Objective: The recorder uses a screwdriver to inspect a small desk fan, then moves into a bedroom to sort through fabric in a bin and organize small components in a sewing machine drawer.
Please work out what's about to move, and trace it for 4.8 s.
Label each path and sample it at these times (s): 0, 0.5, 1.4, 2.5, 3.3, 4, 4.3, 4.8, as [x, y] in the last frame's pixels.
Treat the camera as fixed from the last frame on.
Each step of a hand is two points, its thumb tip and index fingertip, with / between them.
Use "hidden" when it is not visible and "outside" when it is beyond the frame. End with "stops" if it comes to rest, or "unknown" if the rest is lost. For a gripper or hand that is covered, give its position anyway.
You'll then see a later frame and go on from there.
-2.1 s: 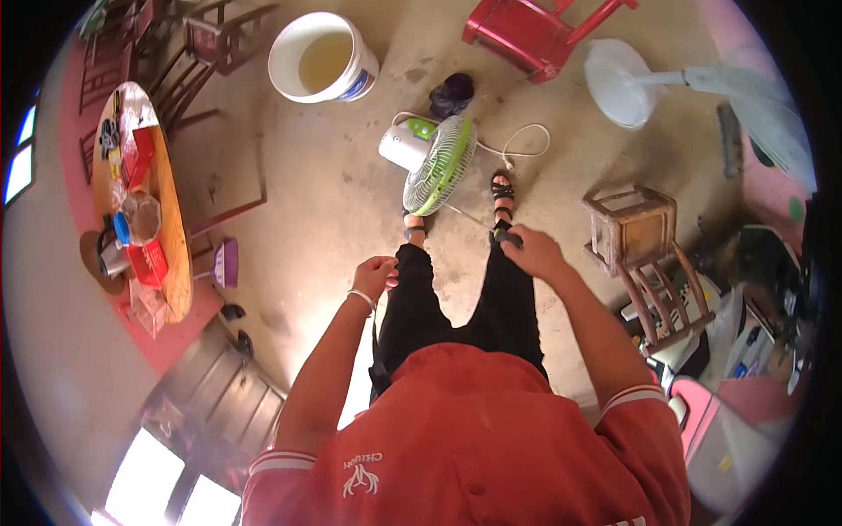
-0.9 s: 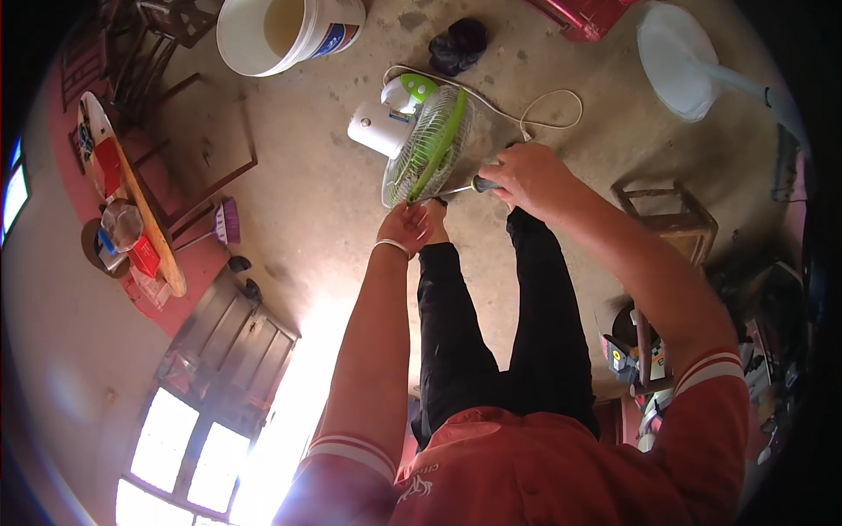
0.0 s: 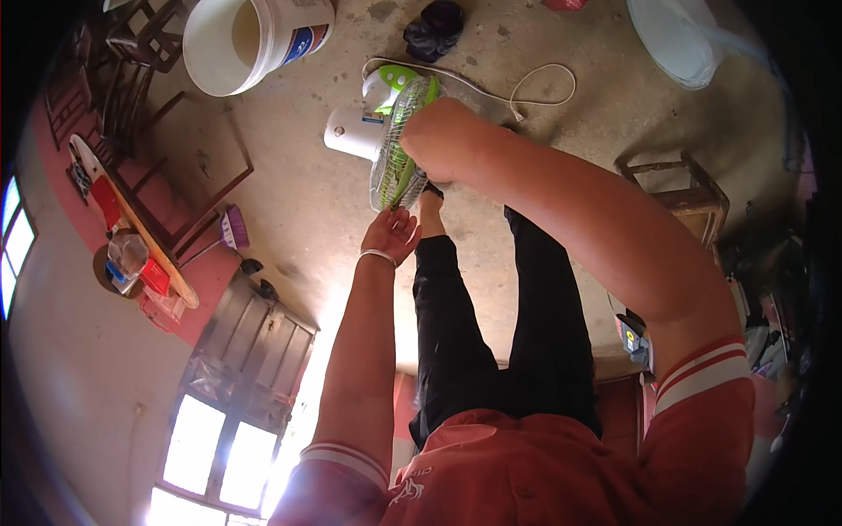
screwdriver with black and yellow handle: [451, 175] [458, 168] hidden [484, 189] [477, 184] [223, 274] [198, 250] [185, 244]
left hand: [388, 207]/[400, 209] [387, 209]/[398, 212] [391, 214]/[402, 215] [385, 226]/[398, 228] [388, 233]/[404, 241] [218, 259]/[224, 255] [193, 239]/[196, 234] [264, 252]/[265, 256]
right hand: [438, 161]/[435, 152] [446, 177]/[463, 177] [435, 167]/[440, 154] [518, 206]/[515, 188] [512, 202]/[511, 183] [518, 209]/[526, 200] [448, 179]/[459, 169] [364, 346]/[384, 336]

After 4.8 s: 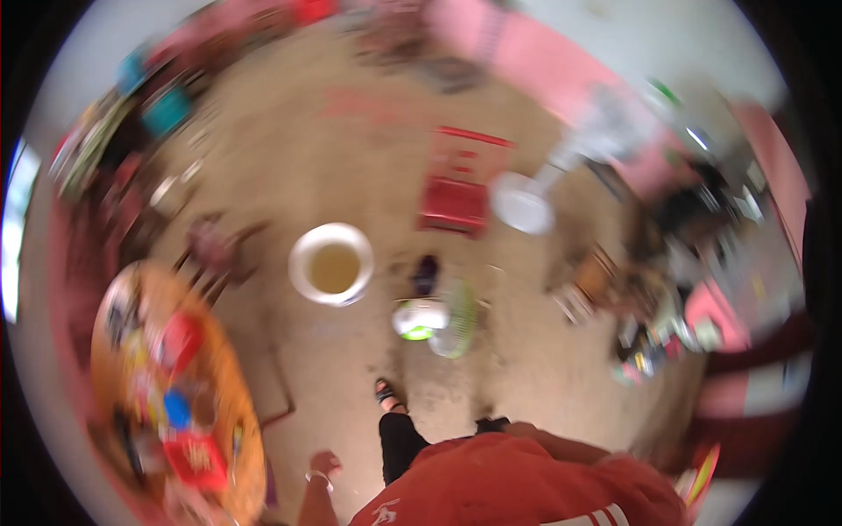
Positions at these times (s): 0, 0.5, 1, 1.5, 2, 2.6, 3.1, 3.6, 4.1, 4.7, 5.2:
left hand: [336, 457]/[337, 461] [401, 392]/[400, 392] [585, 371]/[581, 370] [630, 387]/[629, 385] [648, 375]/[647, 371] [704, 366]/[703, 363] [704, 378]/[703, 378] [721, 409]/[720, 412] [733, 462]/[733, 465] [731, 472]/[731, 473] [725, 481]/[725, 482]
right hand: [491, 439]/[496, 437] [532, 483]/[527, 484] [549, 495]/[544, 494] [578, 486]/[573, 485] [668, 460]/[664, 461] [687, 430]/[683, 431] [707, 433]/[703, 434] [715, 476]/[710, 478] [712, 490]/[708, 491] [713, 491]/[709, 492] [689, 476]/[686, 476]

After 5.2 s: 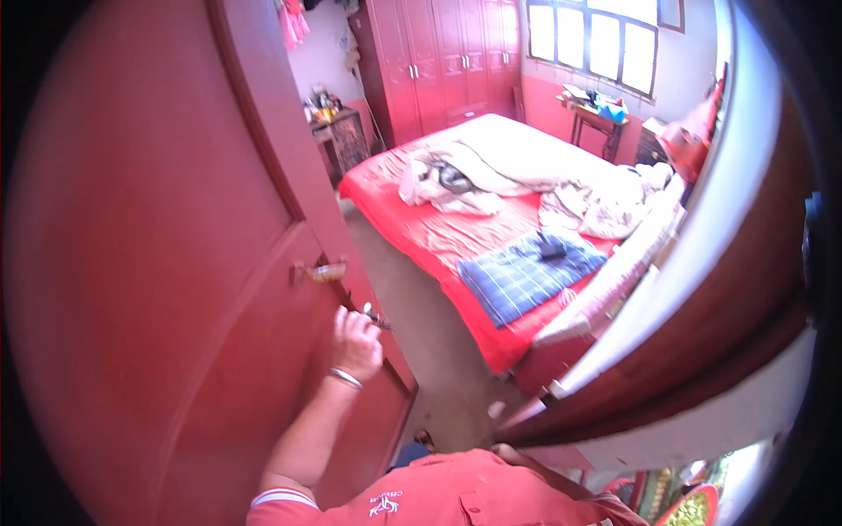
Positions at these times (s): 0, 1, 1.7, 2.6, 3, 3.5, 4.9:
left hand: [377, 342]/[376, 335] [342, 320]/[334, 319] [289, 282]/[286, 288] [290, 240]/[285, 249] [291, 221]/[286, 226] [306, 193]/[302, 200] [318, 134]/[314, 135]
right hand: [482, 458]/[485, 460] [437, 287]/[447, 287] [405, 244]/[406, 245] [327, 172]/[329, 175] [321, 150]/[326, 160] [316, 156]/[317, 160] [374, 163]/[376, 166]

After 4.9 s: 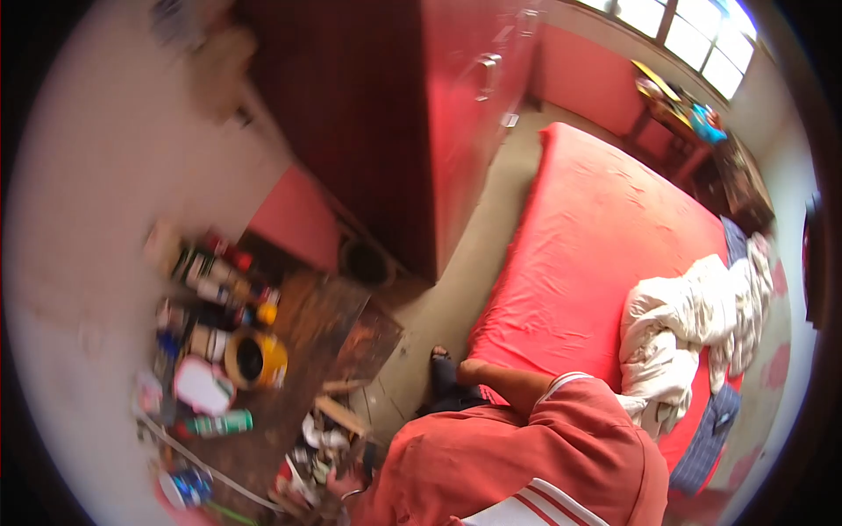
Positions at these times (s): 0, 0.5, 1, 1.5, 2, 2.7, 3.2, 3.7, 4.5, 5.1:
left hand: [349, 483]/[325, 472] [394, 340]/[389, 339] [494, 244]/[488, 246] [495, 180]/[493, 182] [521, 122]/[518, 125] [526, 102]/[525, 102] [544, 94]/[544, 95] [575, 98]/[574, 99] [641, 136]/[637, 137] [654, 122]/[656, 125]
right hand: [462, 384]/[465, 382] [517, 325]/[515, 332] [574, 289]/[570, 291] [530, 276]/[523, 278] [573, 164]/[568, 166] [582, 115]/[580, 119] [599, 137]/[596, 140] [649, 188]/[647, 189] [679, 261]/[674, 262] [664, 132]/[659, 139]

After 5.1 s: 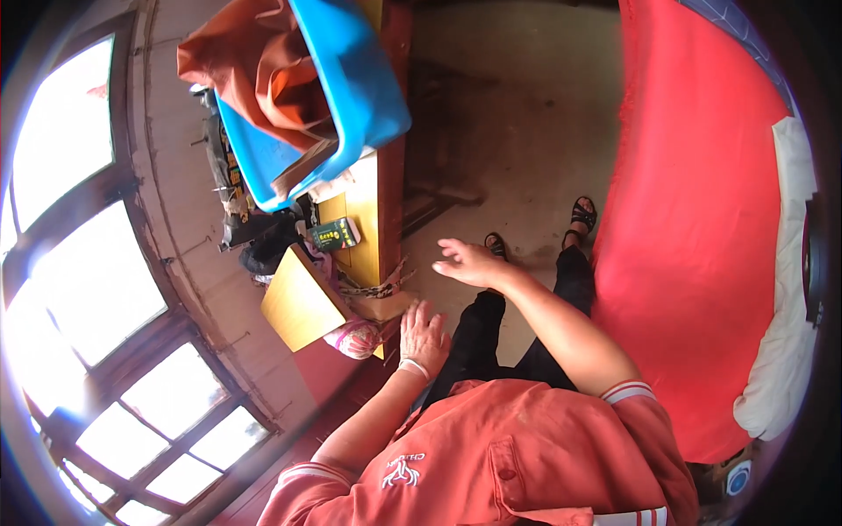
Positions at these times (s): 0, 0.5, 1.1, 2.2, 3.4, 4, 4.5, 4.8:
long shallow sewing machine drawer: [393, 184] [393, 197] [402, 174] [392, 172] [392, 165] [388, 160] [392, 203] [392, 203]
left hand: [444, 334]/[441, 313] [443, 359]/[442, 336] [429, 350]/[430, 336] [444, 316]/[446, 300] [422, 308]/[405, 273] [414, 323]/[403, 290] [408, 320]/[403, 291] [415, 376]/[427, 351]
right hand: [436, 267]/[444, 242] [388, 210]/[398, 190] [415, 199]/[384, 198] [409, 205]/[388, 215] [405, 217]/[386, 219] [392, 230]/[393, 216] [404, 217]/[407, 214] [398, 302]/[393, 297]

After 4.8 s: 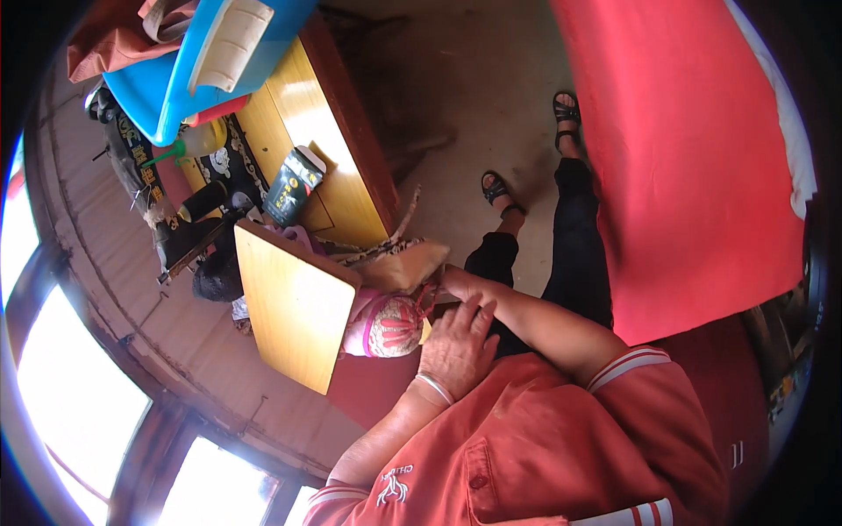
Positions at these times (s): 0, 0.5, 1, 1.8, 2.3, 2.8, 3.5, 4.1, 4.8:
small wooden sewing machine drawer: hidden [450, 265] [442, 266] [450, 258] [459, 261] [469, 258] [464, 264] stops
plastic packet with printed label: hidden [462, 285] [462, 285] [462, 285] [453, 278] [456, 276] [456, 293] [442, 292] [454, 302]
left hand: [490, 342]/[490, 300] [476, 350]/[476, 320] [426, 261]/[431, 246] [457, 328]/[454, 304] [473, 298]/[450, 247] [478, 289]/[472, 254] [465, 309]/[469, 289] [461, 315]/[465, 296] [448, 324]/[456, 299]
right hand: [420, 272]/[411, 272] [478, 240]/[462, 254] [490, 244]/[470, 251] [499, 256]/[488, 259] [489, 276]/[489, 238] [488, 277]/[494, 240] [490, 284]/[497, 242] [460, 282]/[467, 275] [467, 319]/[467, 307]

